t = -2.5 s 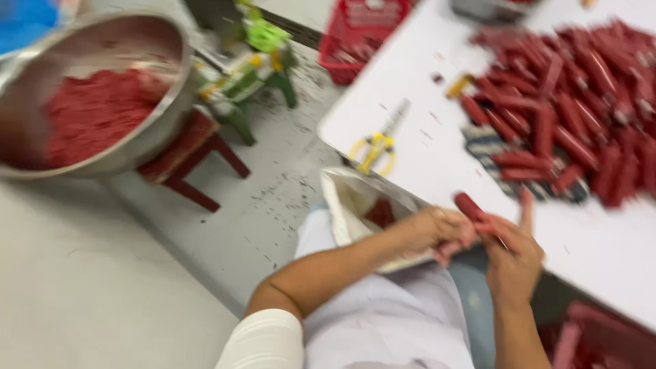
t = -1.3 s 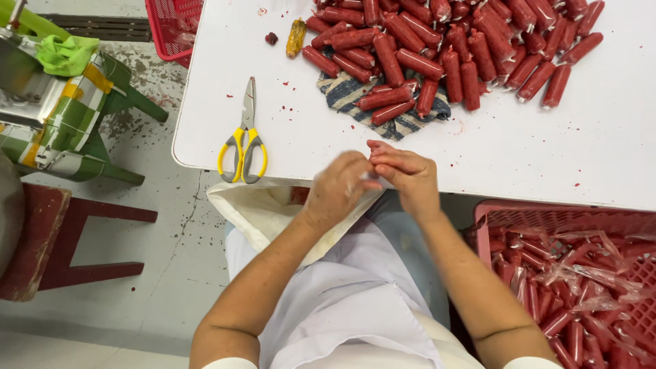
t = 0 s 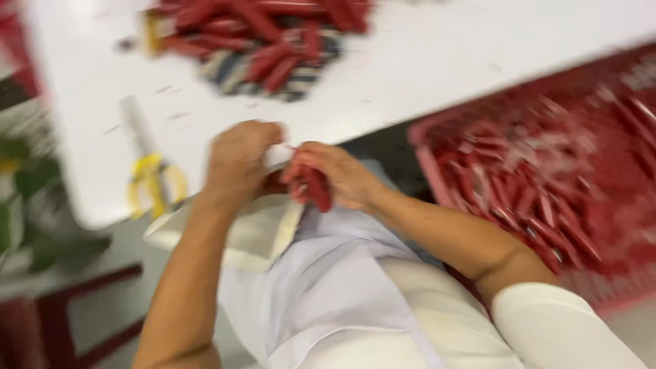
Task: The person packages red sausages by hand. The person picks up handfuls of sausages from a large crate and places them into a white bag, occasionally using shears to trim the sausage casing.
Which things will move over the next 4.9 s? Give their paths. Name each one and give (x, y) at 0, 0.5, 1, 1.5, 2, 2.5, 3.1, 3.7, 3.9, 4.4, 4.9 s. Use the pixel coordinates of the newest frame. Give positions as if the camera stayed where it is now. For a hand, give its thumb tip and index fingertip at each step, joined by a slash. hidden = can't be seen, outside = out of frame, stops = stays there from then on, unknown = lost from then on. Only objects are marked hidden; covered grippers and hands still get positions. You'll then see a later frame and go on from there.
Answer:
yellow-handled scissors: (150, 166) (150, 166) (150, 166) (150, 166) (150, 166) (150, 166) (150, 166) (150, 166) (150, 166) (129, 201) (215, 330)
single red sausage: (316, 189) (545, 157) hidden hidden hidden hidden hidden hidden hidden hidden hidden
bunch of red sausages: hidden hidden hidden (475, 143) (454, 183) (551, 161) (500, 167) (443, 149) (468, 165) (397, 207) (262, 217)
left hand: (271, 137)/(281, 133) (263, 137)/(269, 130) (255, 183)/(257, 177) (282, 192)/(286, 188) (240, 205)/(241, 202) (220, 206)/(221, 203) (225, 204)/(226, 200) (197, 219)/(200, 214) (141, 230)/(141, 223) (147, 222)/(113, 186) (228, 342)/(220, 304)
right hand: (299, 155)/(289, 165) (546, 131)/(537, 128) (465, 159)/(460, 117) (492, 160)/(484, 122) (452, 199)/(462, 184) (540, 173)/(534, 144) (494, 175)/(485, 154) (431, 176)/(448, 138) (449, 178)/(459, 168) (402, 246)/(378, 190) (266, 233)/(254, 216)

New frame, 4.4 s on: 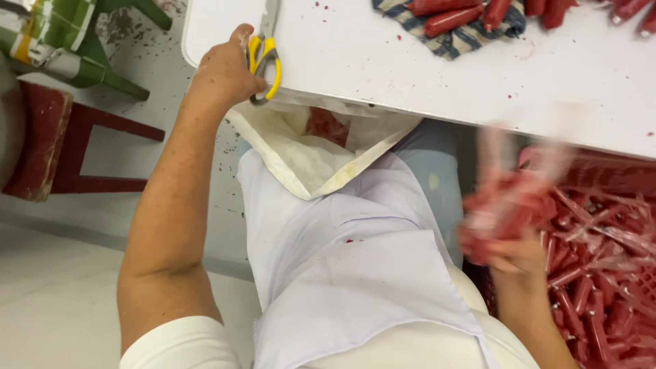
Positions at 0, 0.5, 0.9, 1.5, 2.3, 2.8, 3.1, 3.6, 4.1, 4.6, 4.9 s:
yellow-handled scissors: (263, 53) (262, 216) (278, 210) (271, 210) (296, 198) (296, 204) (307, 191) (300, 189) (305, 183) (276, 212) (274, 208)
bunch of red sausages: (504, 213) (340, 150) (342, 153) (350, 156) (328, 171) (339, 163) (340, 169) (335, 170) (335, 172) stops
left hand: (261, 85)/(251, 31) (260, 234)/(269, 198) (279, 225)/(285, 196) (266, 231)/(284, 202) (293, 214)/(302, 185) (301, 221)/(303, 192) (306, 206)/(304, 186) (300, 200)/(299, 187) (302, 197)/(304, 174) (274, 230)/(284, 202) (273, 223)/(285, 196)
right hand: (482, 250)/(495, 188) (336, 166)/(331, 145) (342, 174)/(340, 148) (355, 175)/(346, 150) (327, 203)/(310, 154) (334, 190)/(337, 139) (334, 196)/(335, 149) (332, 194)/(334, 147) (334, 195)/(333, 150) (348, 193)/(330, 161) (345, 196)/(324, 161)

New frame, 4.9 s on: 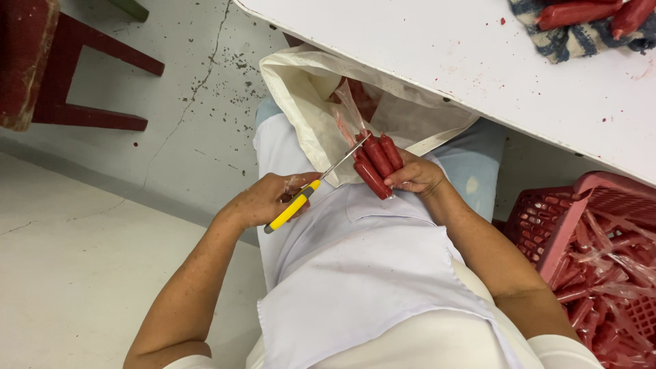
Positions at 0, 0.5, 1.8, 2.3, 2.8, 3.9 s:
bunch of red sausages: (377, 162) (374, 167) (387, 155) (390, 157) (391, 168) (389, 168)
left hand: (306, 207)/(319, 177) (302, 207)/(319, 174) (306, 219)/(325, 183) (301, 217)/(320, 188) stops
right hand: (384, 186)/(363, 141) (383, 189)/(362, 146) (400, 173)/(375, 155) (398, 179)/(374, 141) (403, 193)/(370, 142) (402, 188)/(369, 154)

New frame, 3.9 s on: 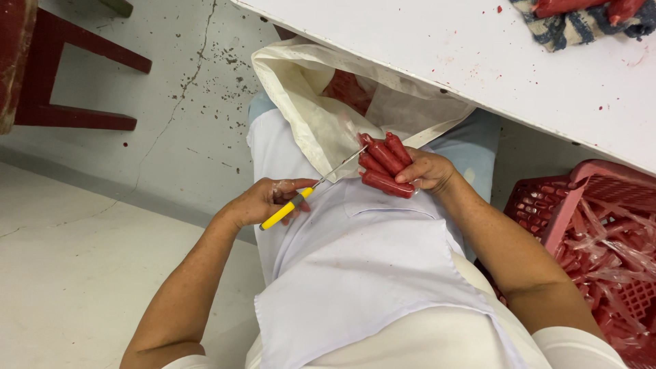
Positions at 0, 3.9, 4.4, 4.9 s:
yellow-handled scissors: (301, 197) hidden hidden (324, 109)
right hand: (399, 184)/(365, 151) outside (633, 235)/outside outside

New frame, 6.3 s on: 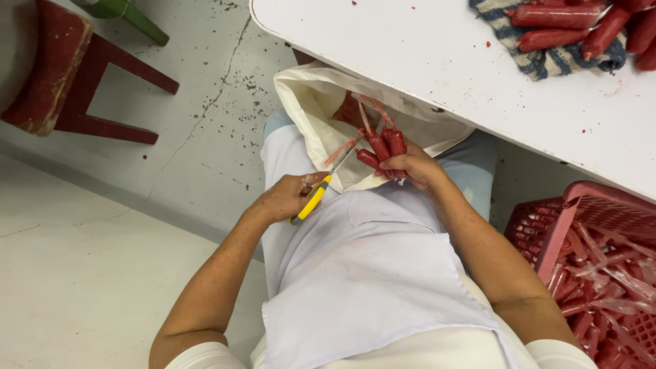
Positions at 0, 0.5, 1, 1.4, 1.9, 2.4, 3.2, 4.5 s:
yellow-handled scissors: (321, 188) (313, 187) (324, 185) (320, 185) (326, 183) (327, 185) (344, 173) (334, 149)
bunch of red sausages: (383, 153) (385, 145) (379, 154) (378, 159) (379, 152) (383, 150) (385, 145) outside
left hand: (316, 204)/(325, 176) (308, 205)/(316, 178) (322, 206)/(332, 173) (313, 204)/(328, 175) (321, 207)/(334, 173) (321, 208)/(335, 174) (350, 189)/(349, 160) (343, 156)/(334, 134)
right hand: (372, 164)/(374, 137) (380, 162)/(384, 135) (370, 174)/(365, 140) (385, 185)/(378, 155) (384, 181)/(382, 153) (389, 176)/(387, 150) (379, 167)/(390, 139) outside

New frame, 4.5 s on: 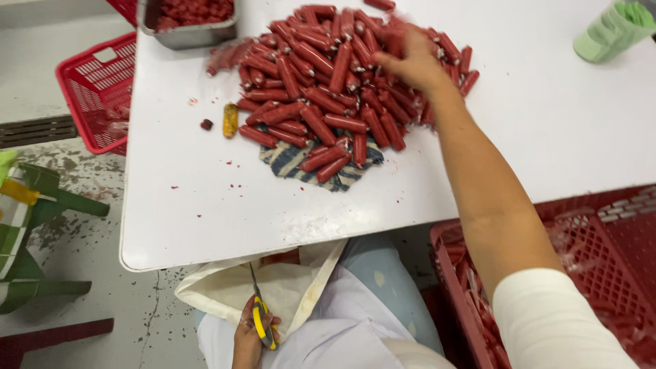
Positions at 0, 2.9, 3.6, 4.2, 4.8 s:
yellow-handled scissors: (260, 311) (265, 299) (249, 303) (253, 301) (258, 304)
bunch of red sausages: hidden (564, 251) outside (541, 214) (627, 243)
left hand: (270, 313)/(256, 296) (278, 324)/(277, 311) (257, 272)/(257, 269) (259, 300)/(261, 298) (261, 302)/(258, 299)
right hand: (375, 56)/(394, 18) (556, 263)/(558, 260) (607, 267)/(610, 259) (521, 211)/(553, 224) (633, 238)/(644, 226)

